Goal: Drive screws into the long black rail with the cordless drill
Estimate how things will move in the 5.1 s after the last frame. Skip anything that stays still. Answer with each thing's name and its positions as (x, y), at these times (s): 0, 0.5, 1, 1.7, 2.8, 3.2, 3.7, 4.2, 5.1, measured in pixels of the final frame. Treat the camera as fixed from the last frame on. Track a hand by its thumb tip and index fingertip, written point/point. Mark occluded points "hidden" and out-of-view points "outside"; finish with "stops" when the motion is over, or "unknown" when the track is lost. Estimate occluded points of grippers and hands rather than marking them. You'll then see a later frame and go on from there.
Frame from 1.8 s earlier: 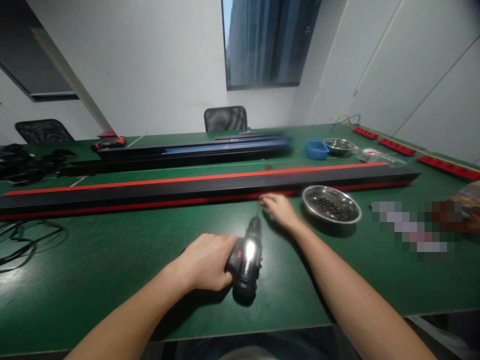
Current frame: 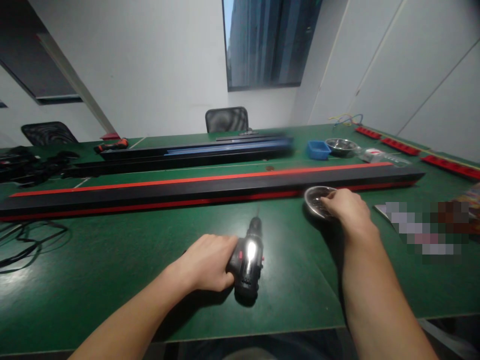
right hand: (321, 202)/(326, 203) (281, 191)/(279, 192) (259, 199)/(258, 203) (261, 199)/(259, 207) (263, 194)/(256, 200) (266, 191)/(258, 200) stops

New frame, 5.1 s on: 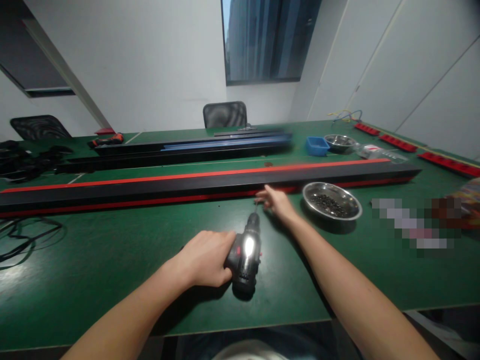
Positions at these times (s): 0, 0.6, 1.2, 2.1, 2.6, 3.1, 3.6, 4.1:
black and silver cordless drill: (245, 256) (245, 256) (245, 256) (246, 246) (247, 247) (245, 255) stops
left hand: (228, 266)/(229, 253) (229, 266)/(230, 253) (228, 266)/(229, 252) (233, 257)/(229, 246) (232, 260)/(230, 247) (229, 266)/(230, 253) stops
right hand: (265, 186)/(255, 196) (264, 186)/(257, 196) (263, 189)/(255, 197) (309, 180)/(311, 185) unknown

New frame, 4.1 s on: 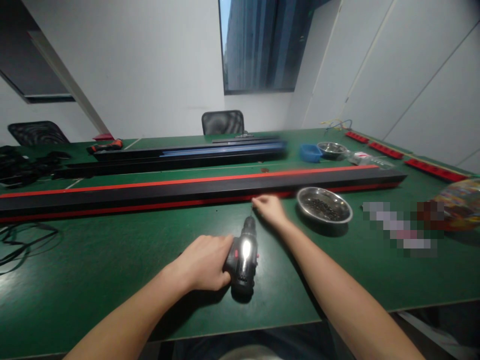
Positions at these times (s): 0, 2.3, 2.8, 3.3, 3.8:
right hand: (253, 200)/(252, 205) (310, 203)/(316, 206) (319, 205)/(318, 203) (308, 194)/(308, 194) (259, 199)/(258, 201)

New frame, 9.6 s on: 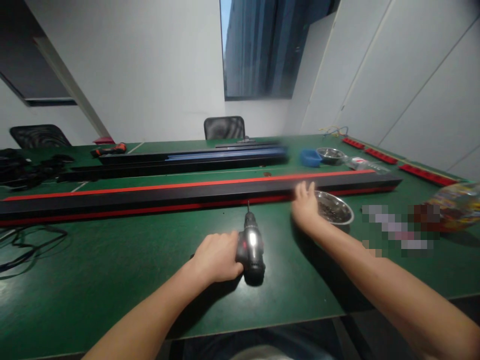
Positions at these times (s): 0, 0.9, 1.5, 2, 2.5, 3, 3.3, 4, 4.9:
black and silver cordless drill: (251, 249) (250, 248) (251, 249) (251, 249) (250, 250) (250, 252) (250, 252) (250, 257) (250, 259)
right hand: (294, 205)/(295, 199) (291, 210)/(288, 205) (273, 214)/(284, 205) (272, 205)/(290, 203) (245, 207)/(245, 205) (224, 212)/(224, 212) (225, 210)/(225, 211) (265, 203)/(264, 202) (260, 203)/(260, 205)

